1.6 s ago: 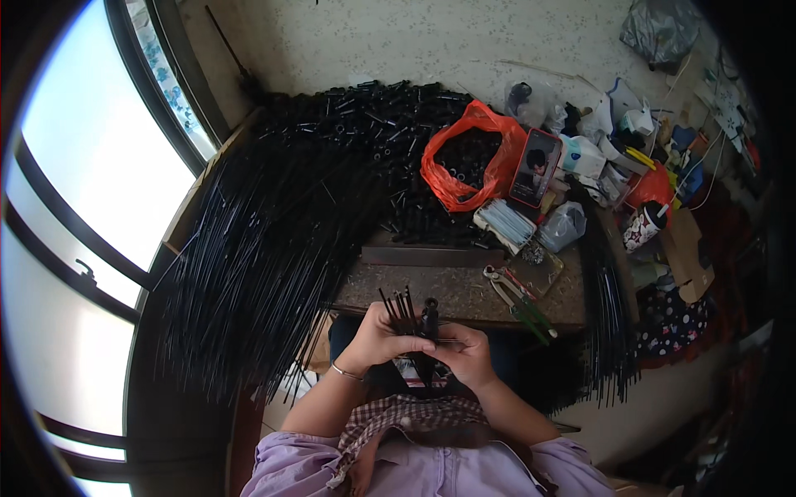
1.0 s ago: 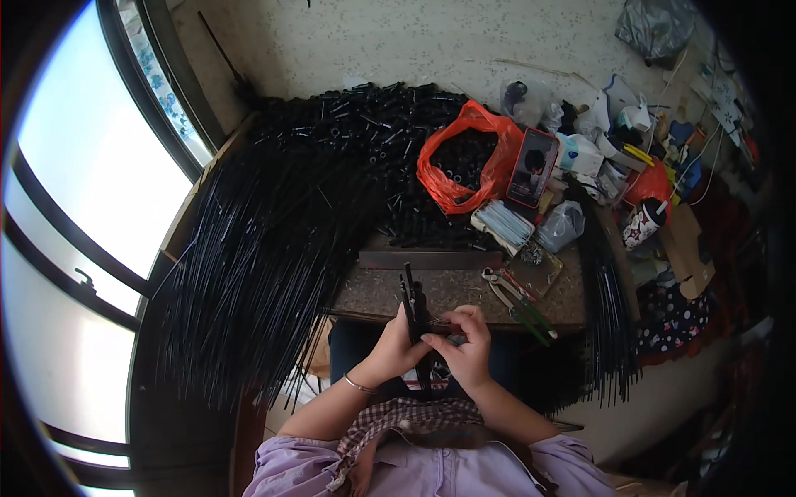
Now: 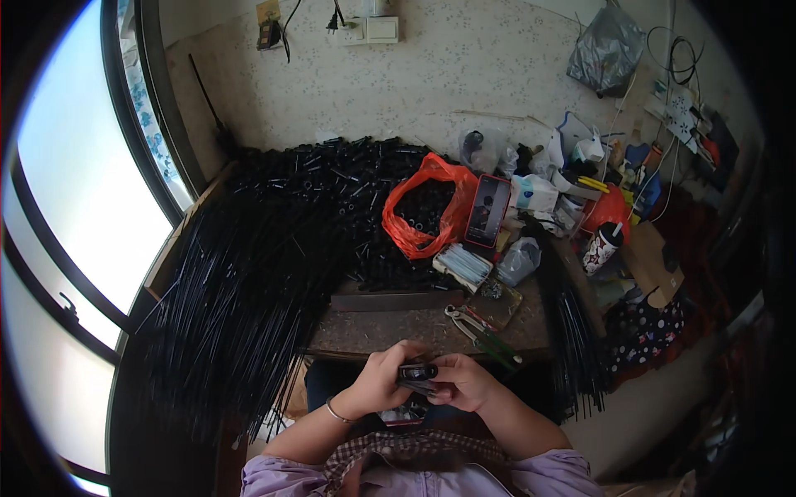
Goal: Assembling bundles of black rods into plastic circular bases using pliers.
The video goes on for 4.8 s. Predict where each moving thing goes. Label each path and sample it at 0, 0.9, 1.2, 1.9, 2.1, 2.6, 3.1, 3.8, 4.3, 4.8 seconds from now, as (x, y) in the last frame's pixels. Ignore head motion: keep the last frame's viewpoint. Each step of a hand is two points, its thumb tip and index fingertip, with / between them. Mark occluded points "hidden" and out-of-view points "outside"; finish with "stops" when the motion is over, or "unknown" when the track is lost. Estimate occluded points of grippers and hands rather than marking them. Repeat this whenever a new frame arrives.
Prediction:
bundle of black rods: (417, 376) (341, 317) (334, 326) (355, 327) (336, 324) (338, 326) (333, 320) (346, 323) (333, 329) (310, 328)
green-handled pliers: (480, 334) (439, 350) (419, 370) (414, 384) (421, 361) (416, 379) (409, 385) (415, 385) (412, 372) (431, 337)
left hand: (415, 373)/(412, 361) (399, 359)/(362, 278) (389, 375)/(365, 294) (402, 376)/(385, 317) (387, 365)/(368, 318) (387, 373)/(371, 317) (376, 374)/(366, 313) (385, 356)/(371, 327) (386, 354)/(372, 319) (346, 348)/(345, 327)
right hand: (430, 366)/(429, 374) (478, 378)/(480, 369) (458, 403)/(456, 392) (425, 416)/(422, 385) (445, 396)/(448, 370) (445, 410)/(438, 399) (427, 415)/(421, 405) (425, 409)/(402, 390) (411, 400)/(413, 384) (461, 396)/(450, 372)

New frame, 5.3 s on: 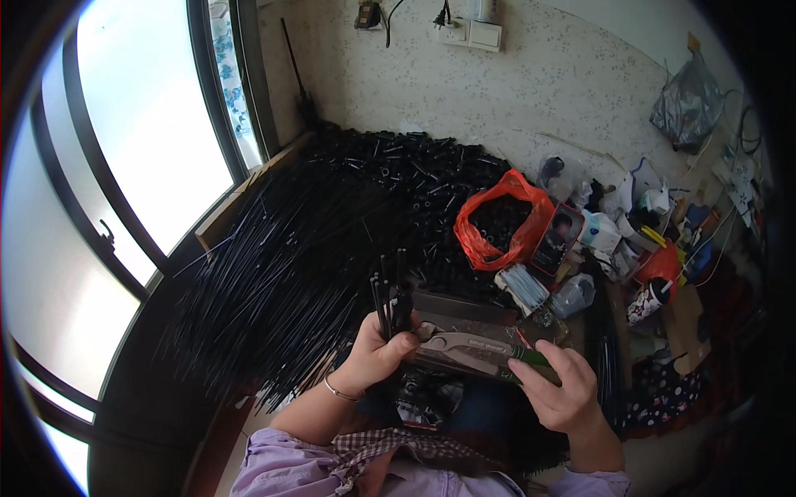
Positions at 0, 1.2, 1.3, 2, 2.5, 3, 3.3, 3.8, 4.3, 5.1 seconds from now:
bundle of black rods: (396, 313) (426, 328) (437, 326) (436, 325) (436, 320) (429, 321) (442, 337) (472, 359) (472, 369) (434, 336)
green-handled pliers: (485, 353) (462, 399) (463, 402) (468, 389) (497, 350) (518, 312) (544, 307) (550, 336) (559, 380) (475, 398)
left hand: (415, 340)/(418, 328) (457, 384)/(451, 326) (462, 384)/(456, 322) (473, 363)/(453, 337) (480, 351)/(466, 314) (472, 346)/(461, 315) (475, 365)/(472, 335) (506, 392)/(491, 324) (501, 398)/(490, 325) (479, 366)/(465, 337)
right hand: (527, 379)/(522, 367) (477, 429)/(464, 422) (467, 447)/(451, 436) (475, 421)/(453, 400) (483, 377)/(484, 371) (537, 328)/(539, 321) (547, 329)/(553, 321) (489, 370)/(506, 360) (484, 376)/(509, 363) (482, 429)/(465, 396)

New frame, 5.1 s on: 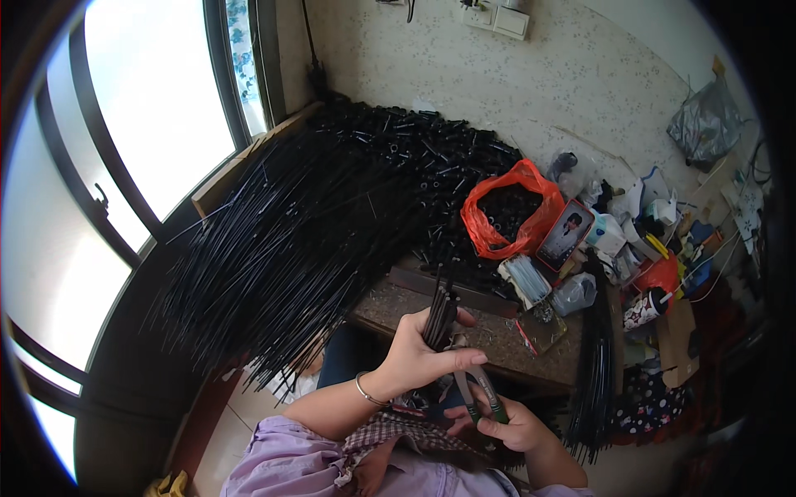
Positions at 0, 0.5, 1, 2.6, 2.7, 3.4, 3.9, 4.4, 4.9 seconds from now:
bundle of black rods: (439, 323) (456, 323) (435, 326) (306, 280) (295, 272) (500, 384) (484, 346) (503, 326) (516, 341)
green-handled pliers: (478, 391) (490, 383) (470, 385) (510, 339) (511, 340) (509, 330) stops
left hand: (484, 359)/(471, 326) (481, 349)/(465, 328) (484, 355)/(458, 325) (340, 303)/(340, 304) (303, 282)/(313, 289) (423, 388)/(430, 399) (492, 356)/(490, 338) (502, 229)/(501, 221) (500, 208)/(497, 205)
right hand: (479, 423)/(462, 386) (487, 408)/(487, 399) (464, 413)/(467, 380) (506, 364)/(525, 355) (507, 364)/(526, 353) (604, 382)/(586, 358) (505, 349)/(509, 336) (534, 307)/(531, 301) (547, 318)/(545, 312)

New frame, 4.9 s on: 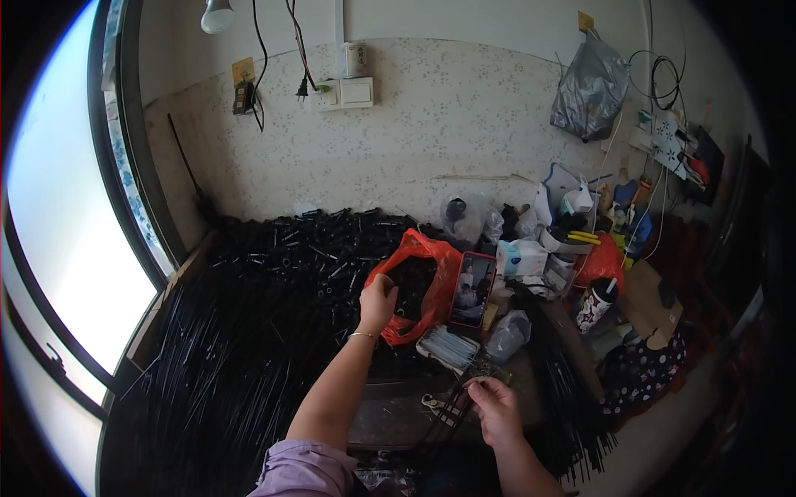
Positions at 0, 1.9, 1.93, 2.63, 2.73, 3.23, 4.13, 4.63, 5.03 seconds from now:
bundle of black rods: (445, 420) (386, 468) (387, 467) (399, 472) (397, 473) (395, 480) outside (360, 472) (347, 466)
green-handled pliers: (443, 411) (443, 411) (443, 411) (443, 411) (443, 411) (443, 411) (443, 411) (449, 414) (427, 428)
black plastic circular base: hidden (405, 431) (408, 428) (413, 438) (411, 437) (409, 442) (374, 462) (327, 460) (342, 442)
left hand: (399, 290)/(396, 287) (384, 441)/(384, 431) (380, 437)/(374, 427) (404, 449)/(399, 444) (401, 447)/(396, 440) (406, 455)/(402, 435) (365, 468)/(391, 456) (353, 466)/(360, 458) (334, 427)/(370, 411)
right hand: (469, 388)/(467, 383) (415, 443)/(399, 427) (419, 439)/(405, 423) (420, 446)/(416, 426) (419, 445)/(415, 426) (413, 449)/(414, 435) (395, 470)/(404, 454) (458, 445)/(460, 426) (443, 478)/(445, 466)

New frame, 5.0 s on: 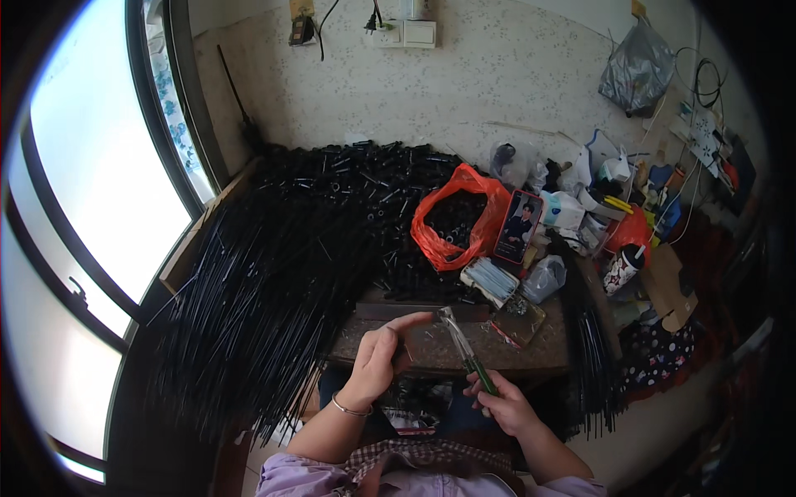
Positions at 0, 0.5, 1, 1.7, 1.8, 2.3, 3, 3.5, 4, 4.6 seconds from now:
bundle of black rods: (400, 379) (386, 385) (392, 375) (413, 373) (409, 372) (411, 373) (422, 368) (418, 356) (425, 381) (435, 396)
green-handled pliers: (468, 354) (447, 383) (449, 380) (460, 405) (459, 389) (459, 397) (515, 295) (492, 308) (518, 292) (520, 337)
black plastic circular base: (398, 352) (378, 360) (379, 347) (413, 350) (407, 349) (407, 353) (416, 355) (415, 344) (426, 366) (437, 384)
left hand: (396, 332)/(426, 322) (375, 336)/(403, 317) (402, 339)/(412, 324) (456, 392)/(447, 333) (454, 390)/(441, 332) (454, 366)/(442, 337) (457, 368)/(443, 324) (455, 353)/(442, 323) (460, 377)/(455, 346) (479, 399)/(461, 342)
right hand: (476, 408)/(479, 397) (485, 425)/(484, 414) (455, 425)/(456, 412) (470, 449)/(452, 426) (475, 414)/(477, 384) (470, 426)/(448, 405) (520, 321)/(526, 313) (515, 315)/(515, 308) (522, 313)/(525, 308) (460, 390)/(474, 369)

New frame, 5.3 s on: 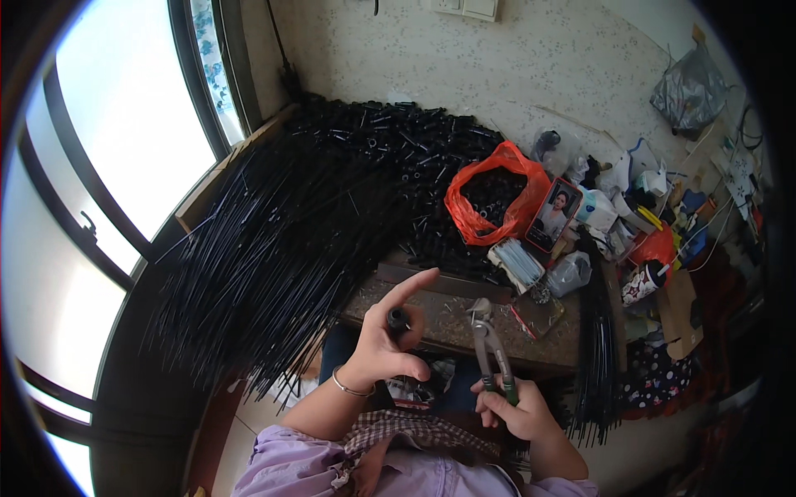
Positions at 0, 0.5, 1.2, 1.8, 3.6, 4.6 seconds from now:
bundle of black rods: (400, 338) (422, 354) (410, 349) (416, 352) hidden hidden
green-handled pliers: (493, 354) (475, 392) (464, 377) (462, 380) (491, 333) (491, 333)
black plastic circular base: (398, 321) (422, 338) (406, 331) (412, 338) hidden hidden
left hand: (438, 364)/(438, 282) (463, 355)/(455, 335) (459, 347)/(448, 324) (458, 346)/(448, 332) outside (244, 234)/(242, 232)
right hand: (487, 394)/(478, 391) (483, 421)/(462, 398) (462, 406)/(463, 367) (461, 405)/(461, 369) (551, 312)/(559, 302) (555, 312)/(552, 305)

